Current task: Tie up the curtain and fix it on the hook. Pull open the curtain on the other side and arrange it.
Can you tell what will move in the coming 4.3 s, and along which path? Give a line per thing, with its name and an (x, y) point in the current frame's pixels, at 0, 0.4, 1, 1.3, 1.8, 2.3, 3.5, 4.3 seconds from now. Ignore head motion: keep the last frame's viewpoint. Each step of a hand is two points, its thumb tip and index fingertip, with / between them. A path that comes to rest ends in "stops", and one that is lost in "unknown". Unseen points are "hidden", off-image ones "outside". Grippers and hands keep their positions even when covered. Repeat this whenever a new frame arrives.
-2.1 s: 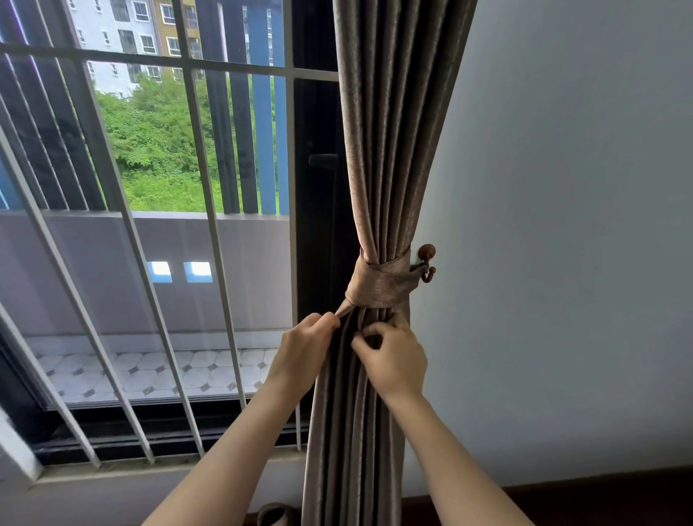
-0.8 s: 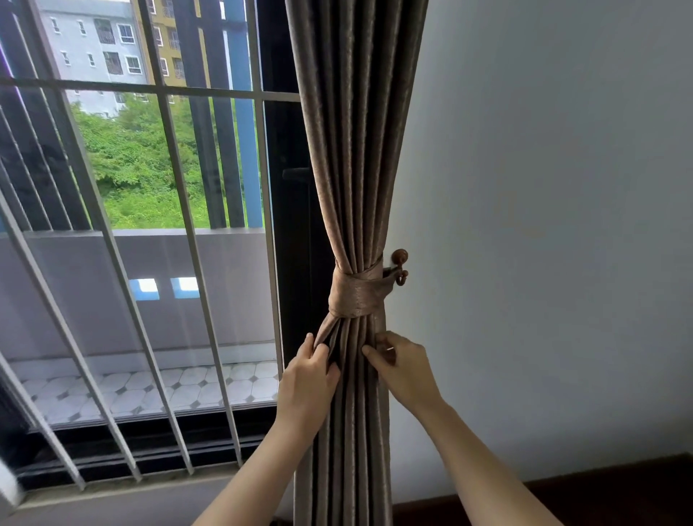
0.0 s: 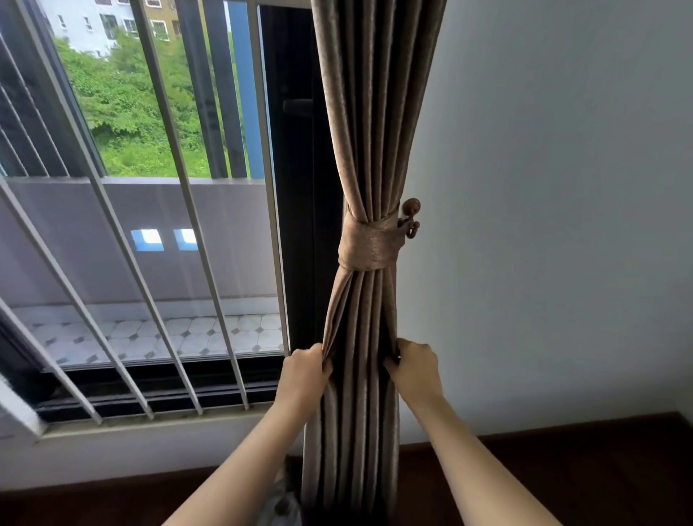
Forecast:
left hand: (325, 356)/(318, 364) (328, 358)/(323, 364) (330, 293)/(327, 305) (294, 365)/(295, 372) (204, 273)/(203, 250) outside unknown
right hand: (394, 355)/(396, 365) (407, 366)/(404, 380) (388, 294)/(388, 298) (401, 348)/(407, 338) (222, 308)/(237, 271) outside unknown

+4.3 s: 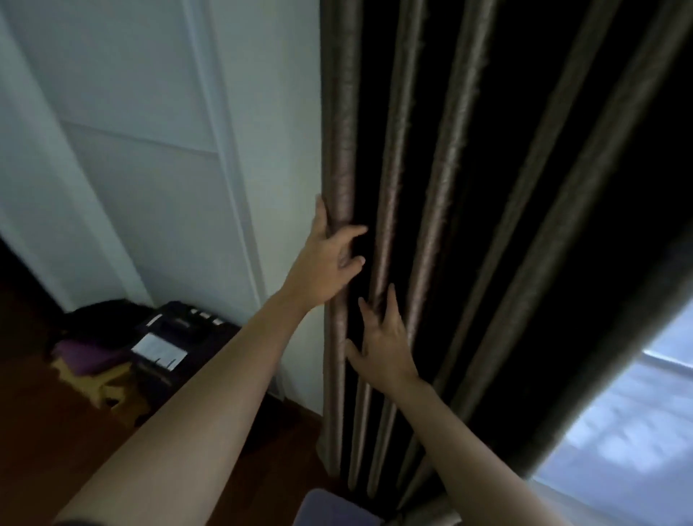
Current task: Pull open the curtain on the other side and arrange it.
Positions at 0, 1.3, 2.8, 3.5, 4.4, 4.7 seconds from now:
brown pleated curtain: (466, 239) (430, 265) (460, 274) (460, 276) (469, 277) (455, 266)
left hand: (357, 261)/(363, 230) (331, 258)/(344, 249) (384, 280)/(374, 275) (377, 270)/(363, 272) (418, 284)/(398, 275) (393, 271)/(381, 272)
right hand: (342, 337)/(363, 293) (319, 345)/(335, 305) (360, 358)/(362, 327) (403, 325)/(415, 287) (367, 363)/(368, 339) (428, 334)/(450, 320)

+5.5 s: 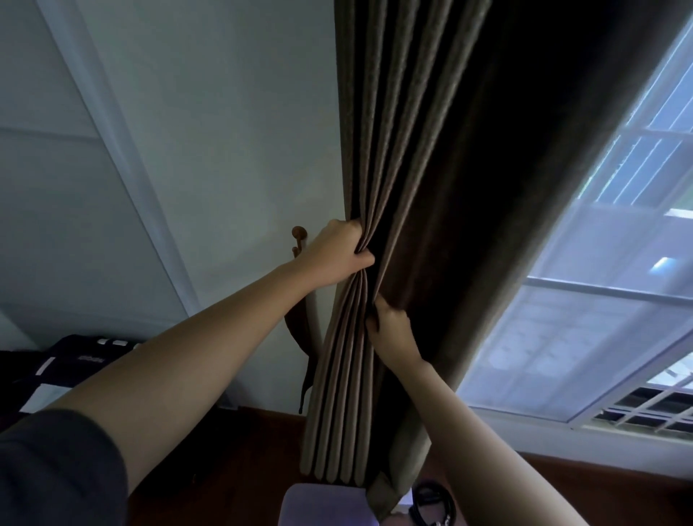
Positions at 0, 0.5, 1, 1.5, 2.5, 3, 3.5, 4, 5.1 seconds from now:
brown pleated curtain: (417, 233) (425, 239) (403, 241) (362, 226) (367, 231) (366, 224) (369, 221) stops
left hand: (368, 251)/(357, 255) (393, 253)/(375, 253) (375, 256)/(361, 258) (353, 245)/(337, 244) (357, 254)/(344, 256) (349, 254)/(348, 259) (344, 254)/(335, 212) (347, 243)/(349, 230) (392, 255)/(375, 234)
right hand: (373, 318)/(366, 296) (355, 356)/(354, 315) (425, 283)/(426, 246) (362, 300)/(351, 253) (390, 225)/(372, 227) (412, 205)/(380, 201) (413, 206)/(386, 198) (413, 218)/(377, 217) (363, 276)/(347, 266)

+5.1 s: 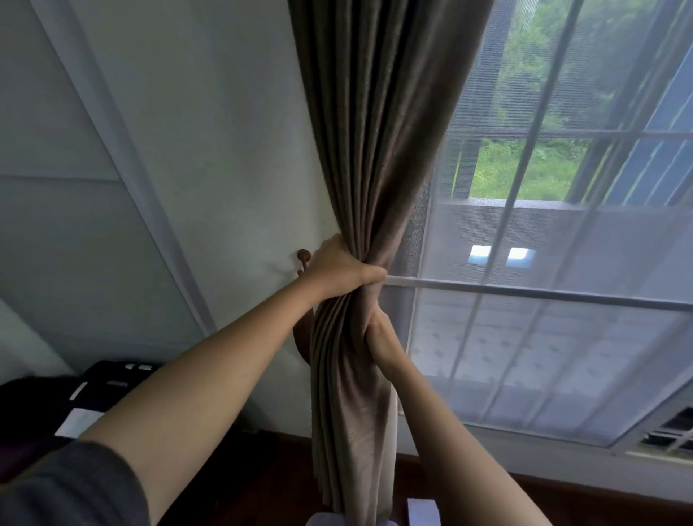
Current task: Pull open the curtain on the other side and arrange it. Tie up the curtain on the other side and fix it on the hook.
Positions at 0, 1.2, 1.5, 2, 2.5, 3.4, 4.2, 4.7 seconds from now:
brown pleated curtain: (366, 239) (229, 227) (257, 222) (350, 224) (368, 228) (376, 229) (391, 217) (393, 215)
brown fabric curtain tieback: (302, 334) (294, 338) (367, 320) (407, 303) (368, 351) (436, 313) (336, 327) (340, 313)
left hand: (385, 275)/(369, 254) (246, 247)/(253, 227) (276, 246)/(278, 228) (369, 251)/(357, 238) (386, 255)/(378, 242) (393, 255)/(392, 235) (408, 242)/(401, 234) (409, 242)/(401, 234)
right hand: (362, 297)/(347, 287) (307, 333)/(310, 329) (370, 311)/(378, 317) (391, 282)/(399, 290) (374, 299)/(358, 296) (448, 317)/(441, 306) (339, 307)/(342, 293) (352, 281)/(391, 282)

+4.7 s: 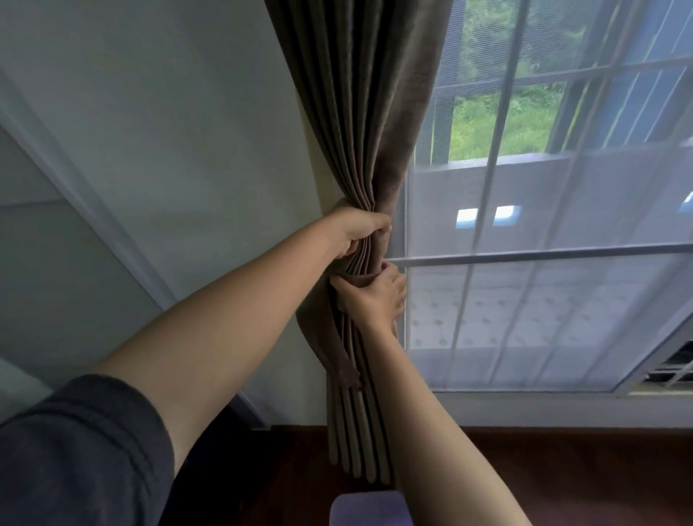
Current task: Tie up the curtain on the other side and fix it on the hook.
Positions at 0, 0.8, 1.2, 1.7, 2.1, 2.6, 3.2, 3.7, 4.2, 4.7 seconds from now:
brown pleated curtain: (368, 195) (362, 233) (358, 236) (363, 236) (357, 234) (359, 239) (360, 241) (363, 238) (364, 242) (366, 247)
brown fabric curtain tieback: (323, 314) (330, 295) (351, 315) (336, 298) (349, 313) (363, 306) (362, 318) (368, 309) stops
left hand: (388, 223)/(380, 215) (335, 294)/(338, 277) (339, 291)/(344, 294) (311, 273)/(320, 271) (342, 238)/(346, 248) (370, 323)/(373, 287) (375, 316)/(376, 285) (384, 314)/(370, 286) (337, 300)/(346, 297) (342, 298)/(353, 299)
right hand: (334, 273)/(377, 266) (345, 285)/(371, 252) (339, 278)/(357, 262) (346, 270)/(363, 264) (340, 296)/(357, 275) (382, 310)/(373, 287) (378, 288)/(375, 267) (384, 279)/(383, 271) (392, 276)/(400, 285) (400, 290)/(414, 305)

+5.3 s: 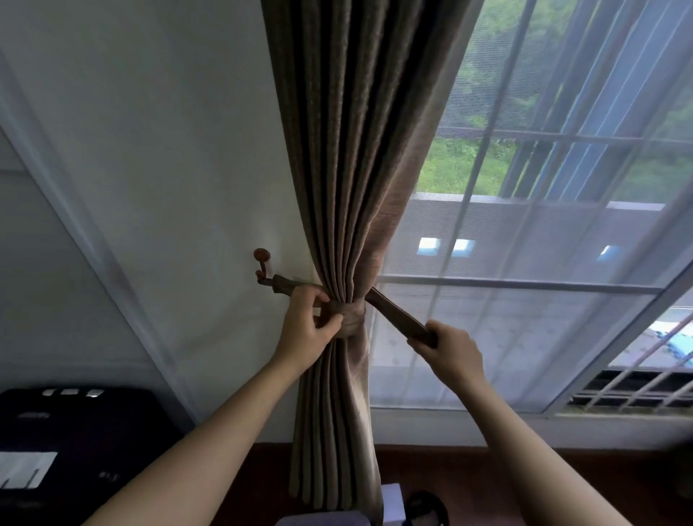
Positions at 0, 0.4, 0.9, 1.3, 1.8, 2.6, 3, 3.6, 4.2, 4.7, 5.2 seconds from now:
brown pleated curtain: (344, 260) (349, 259) (349, 259) (336, 257) (339, 256) (329, 250) (330, 248) (327, 249) (324, 253) (312, 255) (307, 257)
brown fabric curtain tieback: (350, 318) (357, 312) (350, 312) (331, 298) (321, 285) (309, 279) (309, 283) (308, 285) (297, 285) stops
left hand: (339, 316)/(327, 303) (344, 310)/(339, 314) (344, 309)/(334, 316) (305, 296)/(307, 296) (280, 272)/(265, 261) (266, 270)/(269, 279) (258, 266)/(266, 280) (268, 281)/(265, 283) (270, 303)/(278, 275) (285, 337)/(294, 329) (279, 349)/(275, 314)
right hand: (412, 338)/(425, 344) (378, 353)/(402, 362) (336, 370)/(367, 310) (320, 327)/(344, 287) (307, 325)/(356, 290) (296, 311)/(343, 291) (294, 313)/(342, 291) (297, 316)/(342, 288) (320, 333)/(335, 302) (299, 337)/(307, 301) (306, 354)/(317, 307)

